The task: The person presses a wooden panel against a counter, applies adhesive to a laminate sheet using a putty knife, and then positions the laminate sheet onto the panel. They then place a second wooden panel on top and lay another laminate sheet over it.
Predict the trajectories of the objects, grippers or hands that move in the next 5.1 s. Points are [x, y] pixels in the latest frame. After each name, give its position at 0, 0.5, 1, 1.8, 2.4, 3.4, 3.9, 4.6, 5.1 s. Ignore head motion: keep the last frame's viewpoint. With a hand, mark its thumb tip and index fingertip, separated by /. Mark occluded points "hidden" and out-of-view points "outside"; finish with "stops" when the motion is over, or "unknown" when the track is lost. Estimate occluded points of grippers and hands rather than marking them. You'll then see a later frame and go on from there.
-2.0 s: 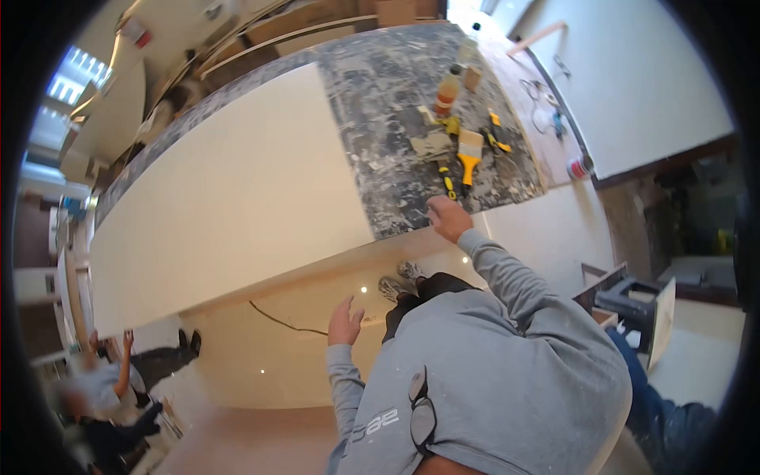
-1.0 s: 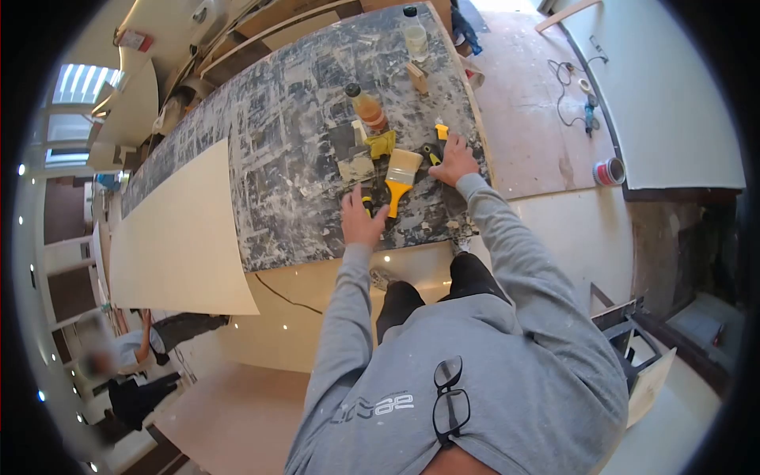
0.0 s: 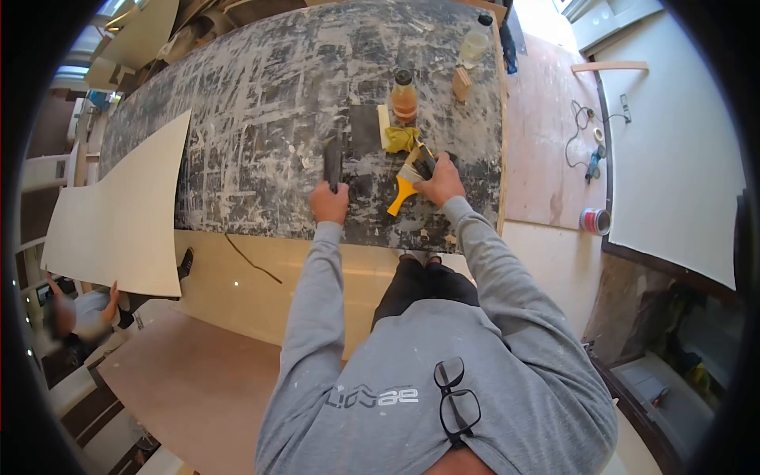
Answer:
yellow-handled saw and dark scrapers bunch: [334, 164] [347, 162] [350, 136] [355, 130] [357, 128] [387, 198] [422, 153] [426, 184] [414, 237]
yellow paintbrush, putty knife and cutter bunch: [414, 172] [420, 173] [416, 185] [413, 190] [439, 220] [485, 87] [458, 85] [518, 96] [492, 49]
left hand: [340, 188]/[330, 179] [352, 175]/[346, 180] [358, 140]/[338, 145] [375, 140]/[339, 144] [368, 132]/[334, 138] [395, 208]/[373, 193] [433, 156]/[388, 137] [437, 194]/[414, 178] [422, 251]/[400, 243]
right hand: [417, 185]/[437, 161] [424, 185]/[447, 157] [418, 206]/[401, 187] [411, 219]/[391, 203] [441, 241]/[432, 214] [494, 100]/[493, 74] [471, 96]/[457, 69] [529, 73]/[516, 62] [501, 30]/[484, 32]

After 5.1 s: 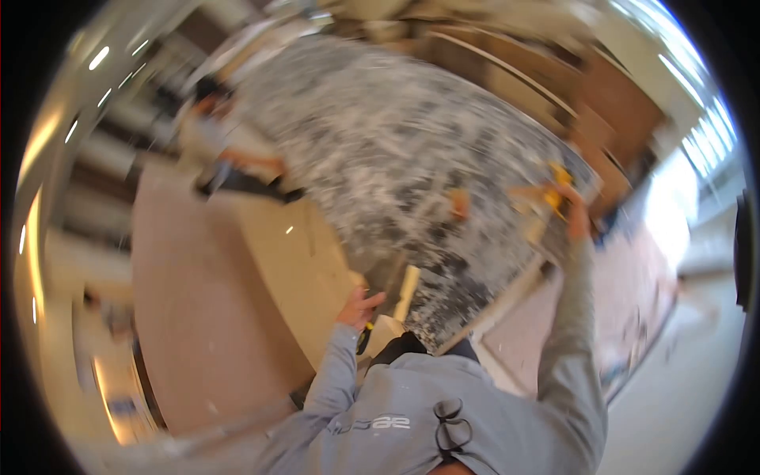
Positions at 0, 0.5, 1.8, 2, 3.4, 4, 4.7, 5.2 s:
yellow-handled saw and dark scrapers bunch: [386, 285] [355, 307] [202, 356] [181, 364] [146, 369] [177, 370] [175, 353] [182, 370]
yellow paintbrush, putty knife and cutter bunch: [551, 204] [552, 202] [200, 242] [187, 255] [138, 280] [110, 284] [114, 296] [136, 331]
clear plastic bottle with black cap: [544, 199] [535, 204] [214, 231] [193, 248] [145, 273] [114, 279] [116, 296] hidden
left hand: [380, 295]/[376, 281] [347, 317]/[345, 302] [199, 360]/[199, 356] [180, 367]/[181, 365] [144, 368]/[144, 369] [176, 369]/[177, 372] [174, 351]/[176, 360] [179, 372]/[185, 378]
right hand: [562, 190]/[550, 185] [559, 182]/[548, 179] [188, 233]/[196, 229] [179, 245]/[184, 248] [132, 281]/[134, 270] [106, 285]/[105, 278] [107, 296]/[108, 294] [133, 334]/[138, 335]

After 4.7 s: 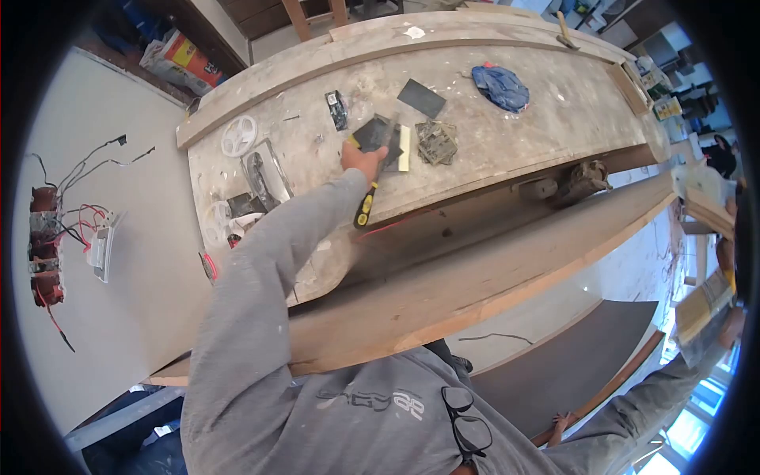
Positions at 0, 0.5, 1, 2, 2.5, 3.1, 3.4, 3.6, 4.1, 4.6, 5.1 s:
yellow-handled saw and dark scrapers bunch: [380, 145] [332, 153] stops
yellow paintbrush, putty knife and cutter bunch: [712, 291] [500, 99] [407, 94] [374, 160] [365, 140] stops
clear plastic bottle with black cap: [696, 182] hidden hidden [413, 94] stops
left hand: [385, 151]/[359, 142] [324, 151]/[312, 162] [201, 251]/[203, 203] [234, 354]/[203, 304] [229, 356]/[191, 314] [366, 469]/[341, 468] outside outside outside outside outside

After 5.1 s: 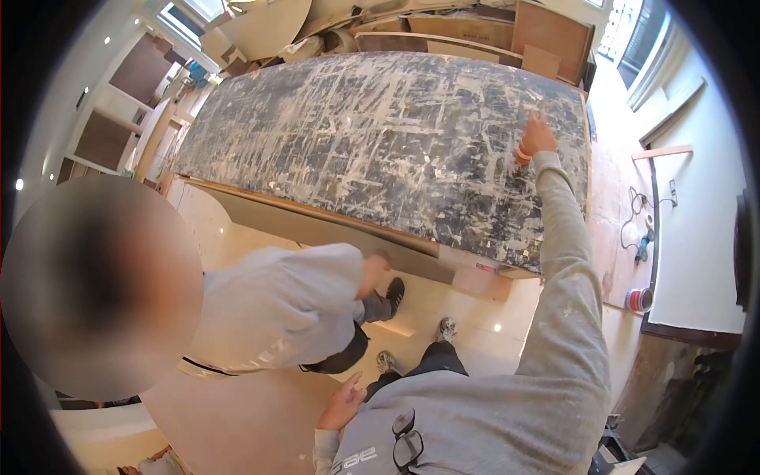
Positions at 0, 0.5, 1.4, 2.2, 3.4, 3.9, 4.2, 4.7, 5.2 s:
bottle of amber liquid with orange label: [527, 145] [510, 182] [205, 446] [212, 472] [217, 467] stops
large plywood panel: [237, 422] [237, 422] [237, 422] [237, 422] [237, 422] [237, 422] [237, 422] [275, 452] [303, 465]
left hand: [366, 392]/[359, 375] [357, 387]/[352, 369] [269, 452]/[251, 450] [308, 453]/[312, 459] outside outside outside outside outside
right hand: [522, 131]/[530, 116] [501, 180]/[507, 170] [191, 461]/[183, 459] outside [259, 446]/[261, 448] outside outside outside outside

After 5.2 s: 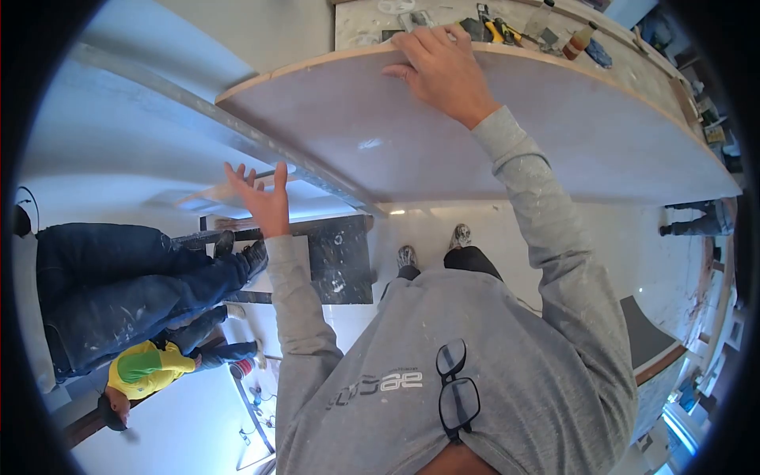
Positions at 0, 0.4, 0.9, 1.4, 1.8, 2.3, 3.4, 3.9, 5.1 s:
large plywood panel: [475, 131] [468, 134] [520, 148] [579, 144] [560, 142] [570, 155] [495, 167] [483, 242] [561, 176]
long metal straightedge bar: [237, 125] [251, 135] [276, 149] [368, 180] [368, 180] [368, 180] [368, 180] [368, 180] hidden
left hand: [285, 165]/[230, 164] [280, 150]/[237, 151] [299, 170]/[256, 163] [395, 110]/[363, 82] [394, 94]/[373, 83] [375, 105]/[370, 105] [355, 121]/[357, 114] [365, 148]/[356, 140] [504, 175]/[498, 175]
right hand: [390, 70]/[397, 44] [414, 75]/[422, 43] [549, 97]/[564, 70] [564, 116]/[589, 86] [563, 191]/[563, 203] [552, 174]/[549, 183] [410, 177]/[400, 175] [373, 184]/[363, 179] [483, 239]/[475, 226]

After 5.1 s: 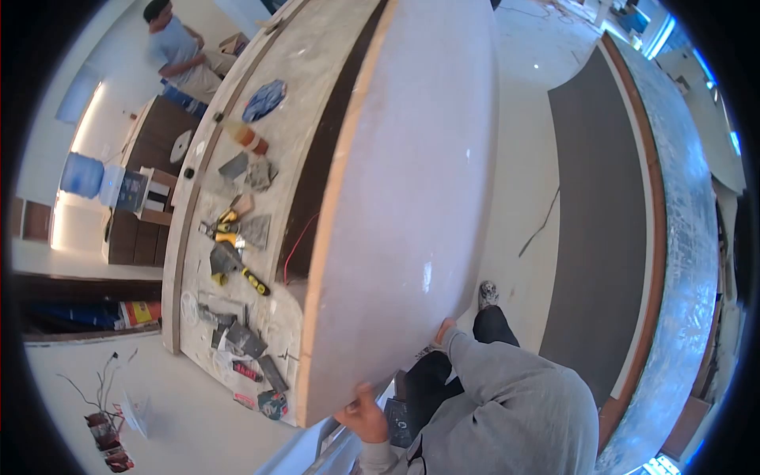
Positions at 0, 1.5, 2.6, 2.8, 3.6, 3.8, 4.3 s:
large plywood panel: [404, 190] hidden [525, 146] [545, 150] [623, 182] [630, 197] [633, 223]

